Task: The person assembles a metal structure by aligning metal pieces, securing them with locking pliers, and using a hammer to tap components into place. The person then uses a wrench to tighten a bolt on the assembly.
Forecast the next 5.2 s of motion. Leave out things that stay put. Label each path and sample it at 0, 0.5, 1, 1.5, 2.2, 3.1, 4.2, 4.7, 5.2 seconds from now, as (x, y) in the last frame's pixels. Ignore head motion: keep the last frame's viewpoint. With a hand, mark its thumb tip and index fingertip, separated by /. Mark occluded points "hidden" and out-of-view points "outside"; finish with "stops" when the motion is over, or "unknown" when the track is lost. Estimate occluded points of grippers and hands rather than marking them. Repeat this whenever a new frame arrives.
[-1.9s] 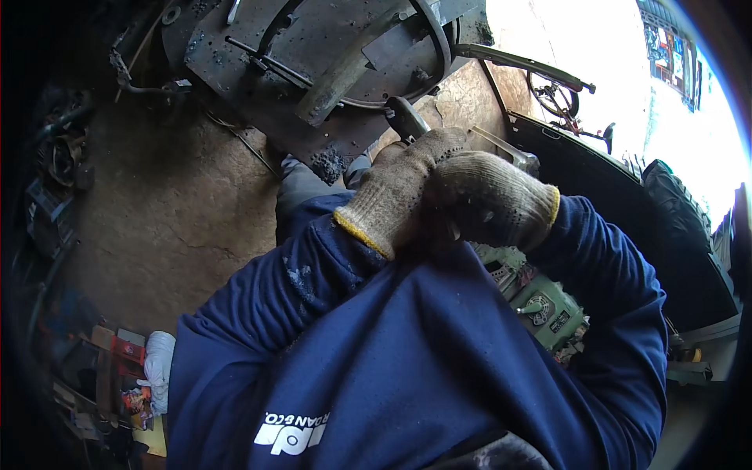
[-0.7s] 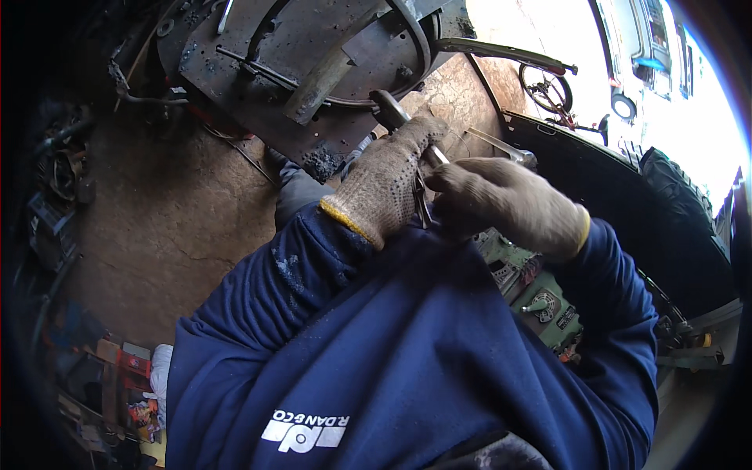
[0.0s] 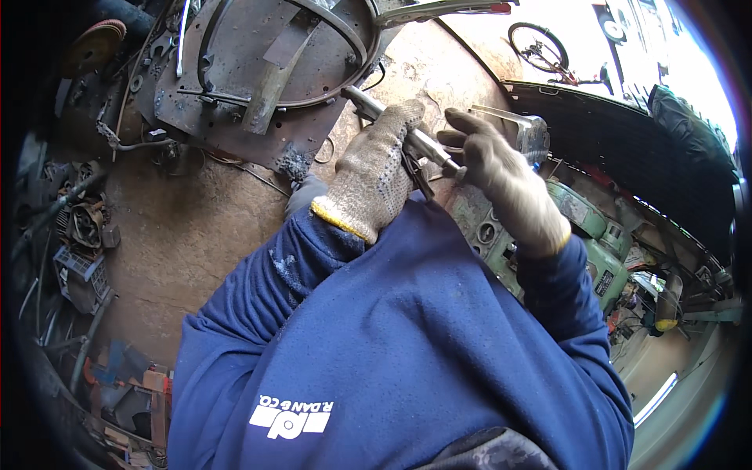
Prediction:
silver locking pliers: (405, 136) (391, 142) (376, 133) (368, 120) (355, 117) (361, 124) stops
left hand: (418, 152)/(422, 120) (397, 114)/(411, 123) (387, 106)/(399, 136) (319, 96)/(245, 56) (295, 98)/(269, 78) (275, 113)/(231, 76) (275, 159)/(251, 151) (393, 117)/(381, 94) (364, 91)/(331, 71)
right hand: (453, 155)/(444, 128) (411, 151)/(385, 142) (401, 128)/(371, 140) (403, 109)/(370, 150) (386, 178)/(366, 163) (467, 105)/(461, 96) (494, 100)/(498, 106) (471, 95)/(470, 92) (467, 56)/(465, 56)

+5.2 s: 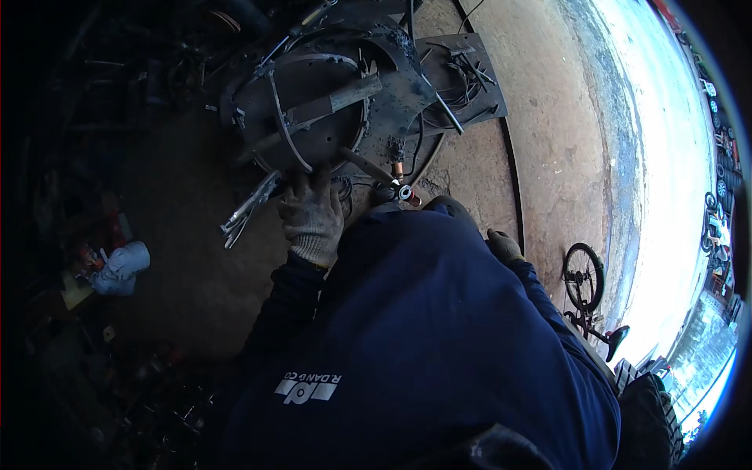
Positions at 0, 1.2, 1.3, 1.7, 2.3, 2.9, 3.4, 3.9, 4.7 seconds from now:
flat steel bar: (313, 115) (310, 121) (309, 120) (319, 115) (325, 118) (317, 127) (323, 128) (333, 126) (317, 116)
left hand: (331, 192)/(320, 161) (217, 248)/(212, 246) (225, 212)/(213, 202) (245, 147)/(232, 136) (261, 146)/(242, 126) (276, 135)/(251, 114) (284, 136)/(239, 117) (281, 139)/(237, 128) (273, 135)/(233, 124)
right hand: (485, 237)/(486, 236) (384, 90)/(369, 62) (376, 93)/(364, 65) (386, 108)/(379, 81) (402, 54)/(416, 40) (488, 94)/(487, 100) outside outside (457, 110)/(448, 96)

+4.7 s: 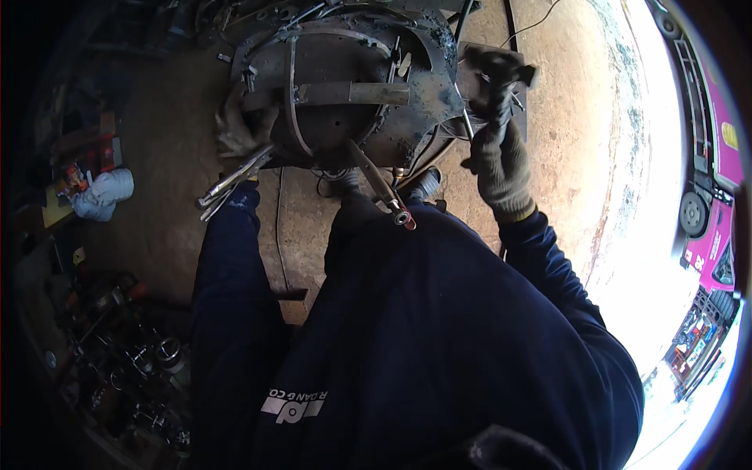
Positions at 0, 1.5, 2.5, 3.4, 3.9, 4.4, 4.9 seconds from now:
ball-peen hammer: (498, 100) (433, 162) (408, 165) (429, 128) (543, 155) (459, 112) (442, 113)
flat steel bar: (331, 93) (341, 89) (334, 91) (338, 92) (354, 89) (349, 91) (359, 89)
left hand: (279, 104)/(241, 83) (266, 97)/(239, 86) (250, 99)/(227, 93) (257, 98)/(236, 90) (261, 95)/(254, 86) (271, 102)/(247, 91) (286, 96)/(261, 80)
right hand: (481, 135)/(475, 116) (425, 188)/(434, 179) (409, 188)/(419, 183) (431, 154)/(436, 144) (489, 168)/(476, 136) (453, 145)/(450, 137) (443, 143)/(450, 149)

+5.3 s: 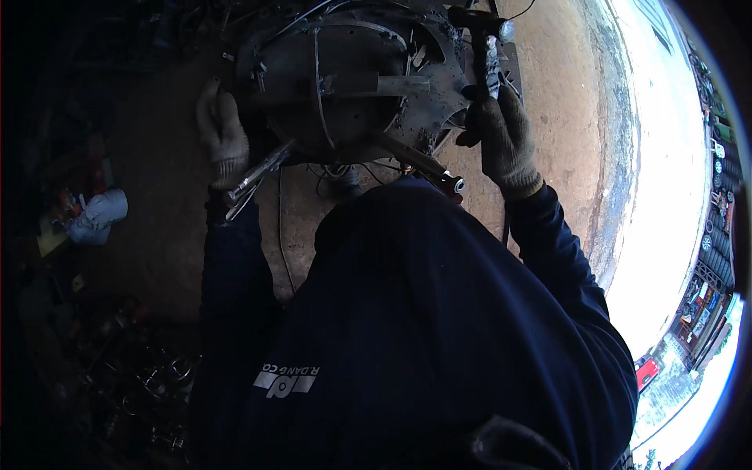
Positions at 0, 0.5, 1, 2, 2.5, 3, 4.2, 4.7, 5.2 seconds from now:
ball-peen hammer: (486, 61) (194, 49) (248, 130) (244, 136) (242, 134) (240, 130) (175, 88) (323, 64) (496, 93)
flat steel bar: (353, 86) (322, 94) (343, 83) (341, 85) (341, 81) (341, 80) (339, 83) (307, 109) (365, 83)
left hand: (233, 94)/(213, 84) (239, 70)/(219, 31) (232, 184)/(243, 185) (242, 182)/(240, 175) (240, 185)/(231, 178) (236, 182)/(229, 175) (202, 140)/(192, 142) (311, 31)/outside (287, 94)/(268, 79)
right hand: (483, 101)/(467, 91) outside (406, 95)/(398, 68) (405, 94)/(399, 67) (406, 98)/(394, 86) (406, 99)/(392, 85) (405, 88)/(396, 64) outside (500, 105)/(480, 106)

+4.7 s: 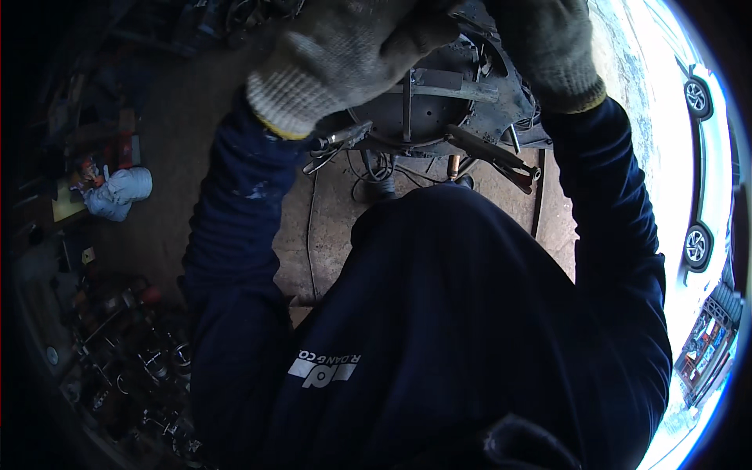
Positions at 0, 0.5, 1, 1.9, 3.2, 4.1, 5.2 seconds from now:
ball-peen hammer: (410, 56) (548, 104) (558, 97) (530, 114) (550, 205) (529, 210) (499, 241)
flat steel bar: (423, 82) (427, 85) (420, 86) (415, 85) (418, 91) (423, 107) (420, 89)
left hand: (440, 19)/outside (355, 85)/(335, 69) (348, 87)/(330, 72) (342, 88)/(325, 74) (322, 89)/(316, 77) (349, 74)/(333, 64) (323, 91)/(327, 78)
right hand: outside (553, 114)/(533, 115) (559, 116)/(534, 95) (527, 124)/(514, 118) (551, 213)/(534, 213) (522, 226)/(517, 230) (494, 247)/(494, 259)

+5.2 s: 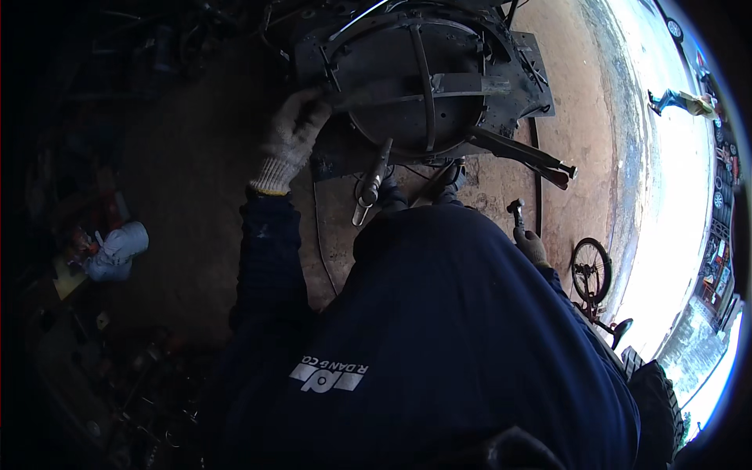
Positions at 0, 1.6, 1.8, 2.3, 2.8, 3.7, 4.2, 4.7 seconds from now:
ball-peen hammer: (518, 220) hidden (277, 24) (298, 143) (314, 134) (320, 136) (296, 118) (262, 83)
flat steel bar: (421, 87) (438, 92) (438, 92) (417, 91) (426, 89) (424, 89) (421, 89) (424, 95)
left hand: (323, 110)/(322, 94) (479, 4)/outside (284, 61)/(291, 47) (311, 189)/(304, 178) (317, 181)/(305, 173) (320, 176)/(306, 169) (302, 166)/(292, 165) (284, 143)/(281, 127)

